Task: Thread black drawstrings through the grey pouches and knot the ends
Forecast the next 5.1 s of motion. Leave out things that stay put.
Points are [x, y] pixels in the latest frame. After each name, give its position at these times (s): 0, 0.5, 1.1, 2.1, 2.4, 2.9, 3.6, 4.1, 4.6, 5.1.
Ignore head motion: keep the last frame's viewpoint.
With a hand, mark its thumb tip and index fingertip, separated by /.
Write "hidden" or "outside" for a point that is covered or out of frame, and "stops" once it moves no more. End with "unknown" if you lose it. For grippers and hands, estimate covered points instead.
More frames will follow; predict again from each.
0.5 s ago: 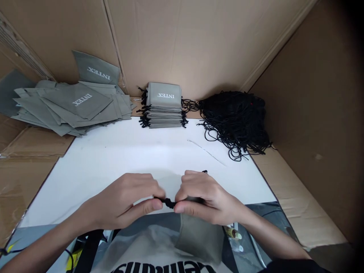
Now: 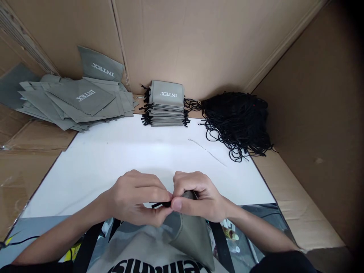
grey pouch with black drawstring: [192, 230] [190, 224] [190, 216] [190, 224] [190, 224] [211, 179] [181, 231] [182, 228] [189, 219] [190, 232]
left hand: [170, 202]/[175, 207] [171, 205]/[177, 203] [174, 204]/[171, 208] [163, 188]/[164, 191] [153, 188]/[157, 195] [169, 190]/[167, 201] [168, 191]/[159, 206] [166, 191]/[157, 205] [176, 189]/[170, 204] [178, 202]/[161, 223]
right hand: [171, 204]/[182, 215] [179, 206]/[189, 213] [181, 205]/[188, 212] [185, 190]/[188, 196] [182, 193]/[184, 198] [181, 191]/[179, 190] [176, 210]/[173, 196] [177, 200]/[176, 194] [177, 194]/[177, 188] [183, 203]/[191, 217]

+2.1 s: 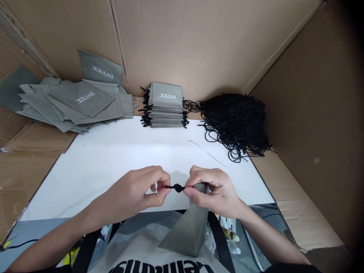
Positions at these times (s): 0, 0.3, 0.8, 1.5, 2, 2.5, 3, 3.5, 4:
grey pouch with black drawstring: [189, 224] [190, 224] [210, 179] [181, 232] [182, 228] [189, 219] [189, 232] [197, 222] [197, 216]
left hand: [163, 189]/[163, 192] [153, 189]/[156, 196] [168, 190]/[167, 202] [167, 191]/[159, 206] [165, 192]/[156, 206] [176, 189]/[170, 205] [178, 203]/[161, 223] [181, 180]/[163, 206] [180, 161]/[169, 184]
right hand: [185, 190]/[188, 196] [182, 193]/[184, 198] [180, 191]/[178, 190] [176, 210]/[173, 197] [176, 200]/[176, 195] [177, 195]/[177, 189] [183, 203]/[190, 217] [189, 181]/[198, 205] [189, 166]/[197, 185]

